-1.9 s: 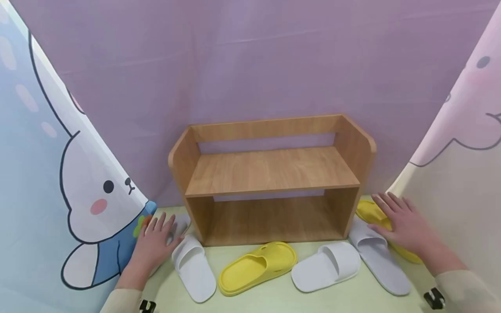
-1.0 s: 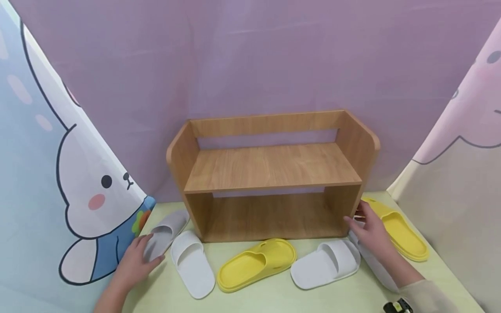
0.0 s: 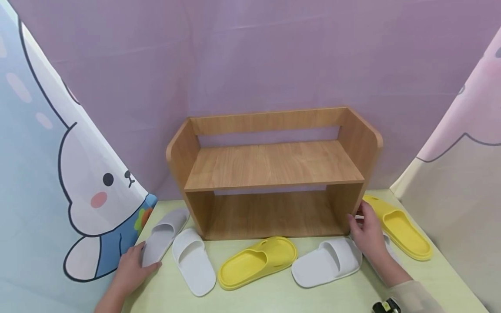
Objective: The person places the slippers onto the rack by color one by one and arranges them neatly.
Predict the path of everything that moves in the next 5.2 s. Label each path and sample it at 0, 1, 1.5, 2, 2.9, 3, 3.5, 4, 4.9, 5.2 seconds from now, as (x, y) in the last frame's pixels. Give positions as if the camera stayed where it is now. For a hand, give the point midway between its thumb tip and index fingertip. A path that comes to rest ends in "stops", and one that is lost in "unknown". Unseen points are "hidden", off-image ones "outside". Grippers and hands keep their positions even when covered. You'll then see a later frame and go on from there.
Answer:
light gray slipper: (163, 236) (160, 224) (161, 216) (161, 207) (146, 186) (144, 182) (139, 174) (137, 168) (189, 160) (200, 159)
left hand: (151, 253) (148, 242) (151, 233) (152, 225) (139, 209) (136, 207) (132, 199) (131, 195) (177, 184) (188, 181)

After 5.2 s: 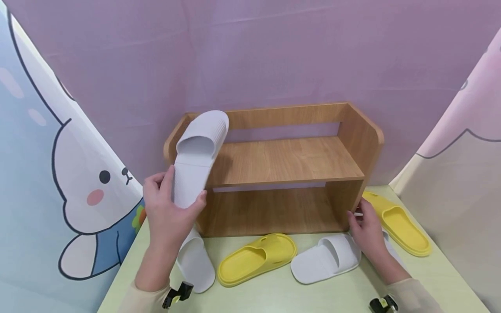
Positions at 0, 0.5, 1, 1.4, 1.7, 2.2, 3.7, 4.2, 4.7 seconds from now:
light gray slipper: (198, 156) (207, 161) (212, 164) stops
left hand: (186, 178) (196, 179) (203, 178) (205, 175) (205, 175) (207, 178) (184, 201) (189, 208) (194, 214)

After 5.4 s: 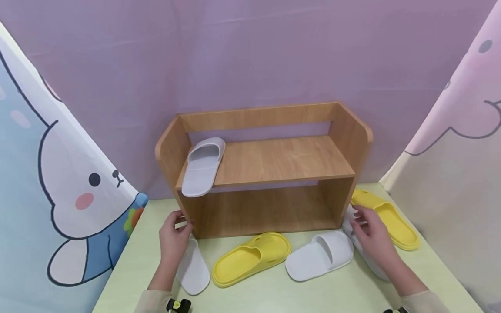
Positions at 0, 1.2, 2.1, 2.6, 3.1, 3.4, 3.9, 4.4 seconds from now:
light gray slipper: (364, 246) (364, 246) (367, 224) (378, 201) (381, 182) (382, 174) (385, 164) (359, 161)
right hand: (350, 216) (373, 251) (377, 240) (384, 224) (385, 208) (385, 201) (390, 191) (374, 190)

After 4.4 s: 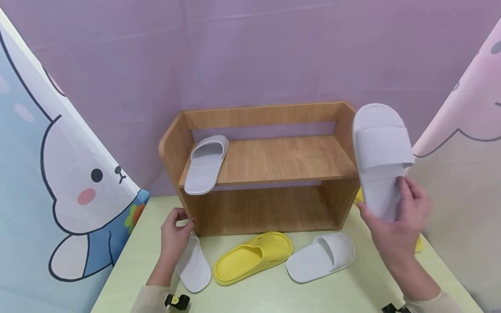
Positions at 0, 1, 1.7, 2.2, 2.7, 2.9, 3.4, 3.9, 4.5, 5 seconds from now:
light gray slipper: (382, 161) (300, 160) (269, 154) (260, 153) (256, 154) (254, 154) (251, 156) (249, 160) (245, 162) (241, 163)
right hand: (380, 192) (308, 184) (278, 170) (268, 166) (262, 165) (260, 165) (255, 171) (252, 179) (247, 185) (240, 184)

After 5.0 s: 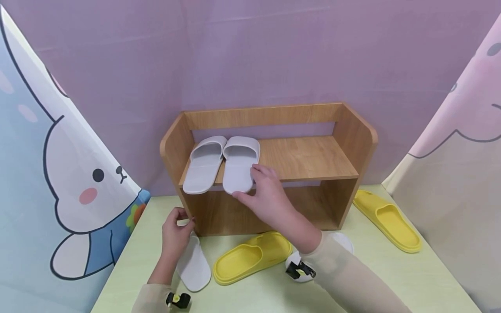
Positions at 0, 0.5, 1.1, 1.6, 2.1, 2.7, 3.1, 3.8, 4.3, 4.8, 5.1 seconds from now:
yellow slipper: (388, 221) (388, 221) (388, 221) (388, 221) (388, 221) (388, 221) (388, 221) (388, 221) (386, 217) (382, 216) (381, 213)
right hand: (239, 184) (240, 181) (248, 185) (264, 194) (294, 206) (341, 222) (372, 223) (397, 224) (399, 227) (395, 231) (394, 226)

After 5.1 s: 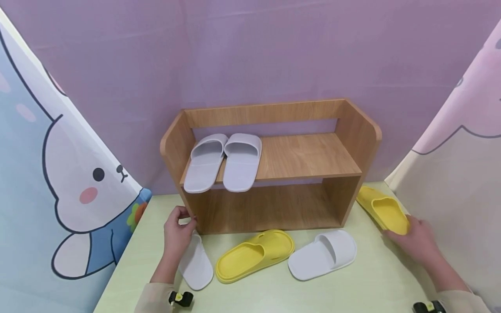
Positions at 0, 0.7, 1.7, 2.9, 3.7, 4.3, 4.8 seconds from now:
yellow slipper: (385, 211) (398, 185) (412, 161) (408, 147) (363, 150) (338, 157) (334, 154)
right hand: (397, 224) (403, 207) (417, 186) (410, 177) (370, 178) (348, 176) (343, 171)

